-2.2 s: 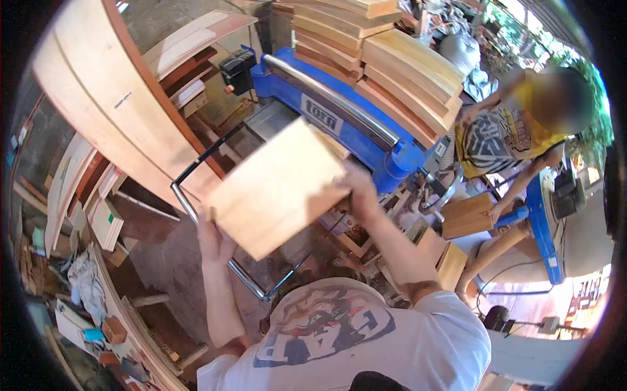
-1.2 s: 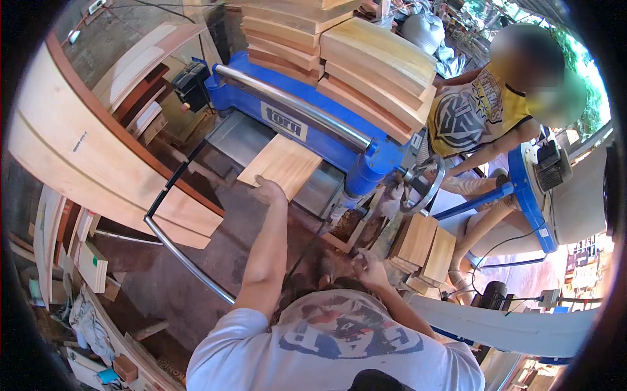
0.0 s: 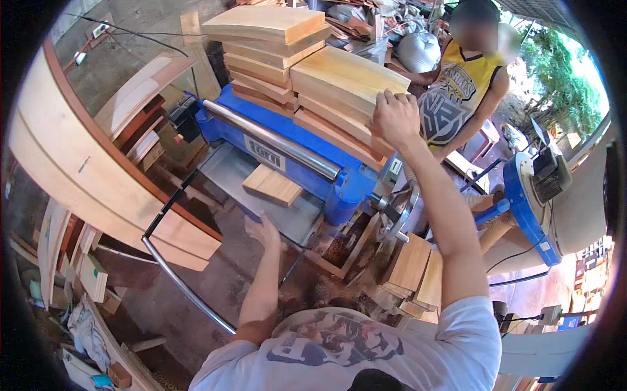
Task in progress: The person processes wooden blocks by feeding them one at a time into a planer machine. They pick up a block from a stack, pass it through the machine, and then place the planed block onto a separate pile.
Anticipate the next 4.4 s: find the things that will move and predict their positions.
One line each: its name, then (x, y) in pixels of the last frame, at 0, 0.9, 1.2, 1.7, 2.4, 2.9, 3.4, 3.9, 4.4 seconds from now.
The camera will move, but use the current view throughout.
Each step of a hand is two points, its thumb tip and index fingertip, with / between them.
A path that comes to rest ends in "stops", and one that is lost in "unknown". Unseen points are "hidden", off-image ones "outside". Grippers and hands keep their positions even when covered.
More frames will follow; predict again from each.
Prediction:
yellowish wooden block: (348, 80) (341, 115) (309, 216) (219, 252) (245, 216) (264, 192) stops
light tan wooden block: (338, 108) (338, 108) (338, 108) (338, 108) (338, 108) (338, 108) (338, 108) (347, 92) (352, 104)
left hand: (263, 211)/(246, 213) (314, 142)/(313, 136) (277, 290)/(256, 268) (211, 312)/(176, 296) (222, 228)/(219, 229) (243, 193)/(232, 204) (246, 190)/(230, 200) (255, 186)/(235, 190) (322, 180)/(311, 168)
right hand: (374, 118)/(383, 102) (380, 162)/(382, 149) (345, 210)/(319, 200) (276, 222)/(259, 212) (310, 253)/(299, 259) (318, 257)/(314, 247) (374, 94)/(397, 88) (377, 103)/(401, 85) (380, 123)/(395, 100)

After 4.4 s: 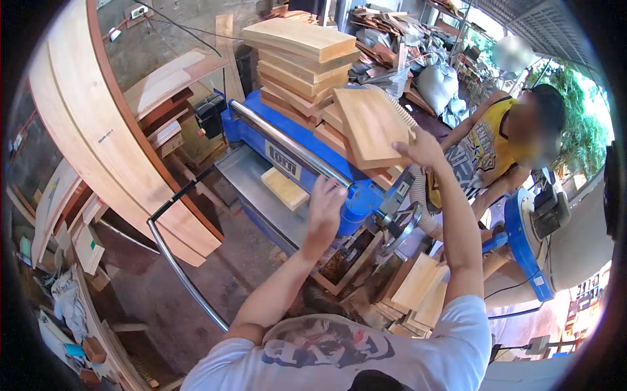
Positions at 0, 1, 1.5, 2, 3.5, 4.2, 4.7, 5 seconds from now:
light tan wooden block: (372, 125) (248, 227) (270, 202) (275, 194) (236, 189) hidden hidden hidden
tan wooden block: (333, 119) (333, 119) (333, 119) (333, 119) (254, 247) (240, 250) (259, 217) (273, 204)
left hand: (339, 187)/(329, 177) (229, 253)/(228, 245) (254, 210)/(250, 212) (259, 196)/(243, 205) (217, 273)/(208, 250) (197, 263)/(211, 259) (234, 227)/(234, 231) (256, 209)/(247, 216)
right hand: (395, 145)/(410, 126) (320, 275)/(319, 260) (336, 274)/(340, 260) (416, 193)/(423, 181) (319, 211)/(312, 191) (288, 225)/(275, 213) (334, 279)/(339, 259) (334, 282)/(338, 265)

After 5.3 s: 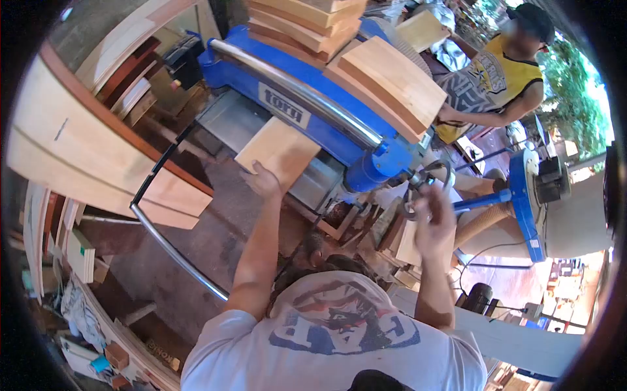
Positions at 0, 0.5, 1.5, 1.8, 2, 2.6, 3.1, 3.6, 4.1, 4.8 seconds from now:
tan wooden block: (278, 154) (283, 148) (301, 149) (301, 149) (301, 149) hidden hidden hidden hidden hidden
pinkish wooden block: (394, 80) (394, 80) (416, 98) (312, 168) (243, 207) (276, 169) (282, 157) (288, 148) (283, 143) (283, 143)
reddish block with a knot: (377, 100) (377, 100) (377, 100) (377, 100) (377, 100) (377, 100) (377, 100) (381, 87) (419, 89) (291, 256)
left hand: (255, 161)/(242, 168) (265, 147)/(243, 161) (365, 175)/(355, 157) (285, 219)/(286, 201) (222, 241)/(221, 229) (248, 183)/(252, 180) (257, 162)/(239, 171) (278, 147)/(249, 151) (279, 162)/(253, 162) (231, 308)/(222, 303)
right hand: (421, 203)/(429, 186) (430, 95)/(458, 88) (449, 108)/(440, 112) (320, 245)/(317, 222) (302, 274)/(301, 251) (336, 264)/(340, 247) (346, 244)/(348, 231) (424, 116)/(419, 124) (466, 97)/(462, 93) (374, 177)/(369, 154)

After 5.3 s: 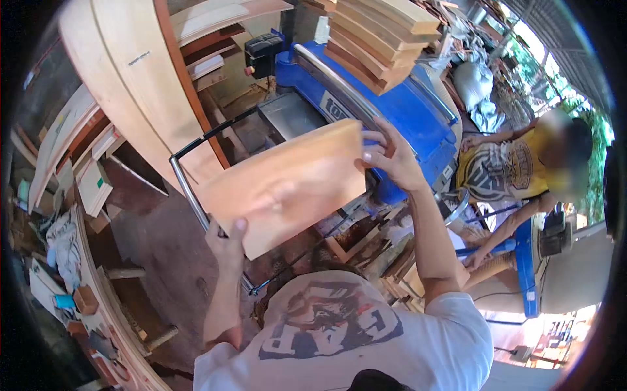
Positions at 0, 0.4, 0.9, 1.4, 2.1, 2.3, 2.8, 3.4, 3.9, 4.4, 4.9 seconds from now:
reddish block with a knot: (284, 188) (300, 171) (326, 157) (330, 152) (341, 149) (341, 149) (341, 149) hidden hidden hidden hidden
long pale wooden block: (397, 12) (397, 12) (397, 12) (387, 5) outside (377, 2) (372, 2) (270, 157) (283, 186) (323, 198) (314, 180)
left hand: (247, 221)/(238, 206) (267, 186)/(265, 183) (302, 164)/(292, 174) (309, 157)/(290, 160) (286, 210)/(272, 209) (283, 184)/(273, 179) (365, 4)/(348, 9) (214, 207)/(213, 186) (249, 206)/(248, 199) (312, 243)/(321, 227) (286, 227)/(279, 207)
right hand: (371, 156)/(378, 122) (384, 224)/(388, 210) (391, 226)/(396, 214) (410, 192)/(413, 174) (423, 2)/(439, 9) (413, 12)/(431, 16) (469, 121)/(475, 103) (460, 180)/(460, 174) (419, 207)/(422, 198) (376, 214)/(378, 202) (380, 221)/(382, 211)

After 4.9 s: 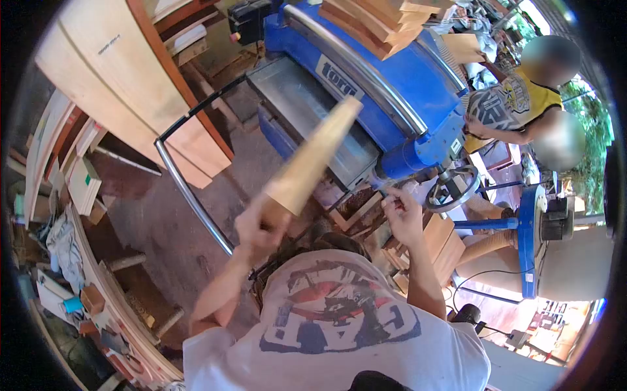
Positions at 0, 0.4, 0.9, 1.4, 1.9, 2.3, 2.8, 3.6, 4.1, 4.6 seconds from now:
long pale wooden block: (312, 158) (300, 144) (316, 131) (322, 127) (339, 123) (339, 123) (339, 123) hidden hidden hidden
long knotted wooden block: outside outside outside outside (434, 41) (317, 163) (274, 184) (303, 149) (309, 145) (316, 134)
left hand: (282, 214)/(273, 192) (267, 168)/(264, 167) (288, 137)/(275, 142) (297, 133)/(282, 139) (232, 115)/(248, 102) (238, 190)/(231, 175) (240, 211)/(227, 206) (264, 164)/(253, 161) (275, 160)/(264, 160) (290, 145)/(276, 157)
right hand: (386, 203)/(388, 191) (393, 199)/(395, 189) (450, 108)/(449, 97) outside (505, 113)/(497, 90) (412, 133)/(394, 129) (361, 149)/(353, 157) (355, 226)/(357, 223) (357, 213)/(358, 207) (361, 210)/(360, 207)

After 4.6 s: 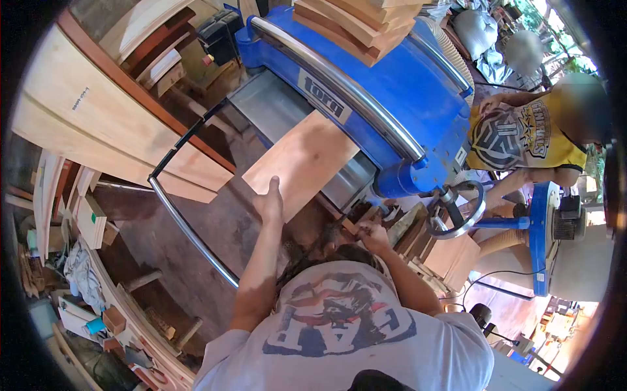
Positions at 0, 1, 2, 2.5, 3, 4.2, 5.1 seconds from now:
long knotted wooden block: (301, 164) (313, 159) (330, 156) (330, 156) hidden hidden hidden
streaked wooden block: outside outside outside outside (307, 211) (312, 151) (322, 139)
golden wooden block: (359, 1) (359, 1) (359, 1) (359, 1) (359, 1) (359, 1) outside
left hand: (276, 176)/(265, 187) (280, 166)/(272, 169) (252, 276)/(255, 272) (241, 272)/(246, 261) (206, 211)/(231, 198) (290, 155)/(278, 159) (310, 136)/(285, 149)
right hand: (359, 231)/(359, 227) (406, 16)/(401, 27) outside/(405, 1) (434, 19)/(426, 24) (393, 198)/(381, 185) (372, 242)/(384, 224) outside/(397, 7)

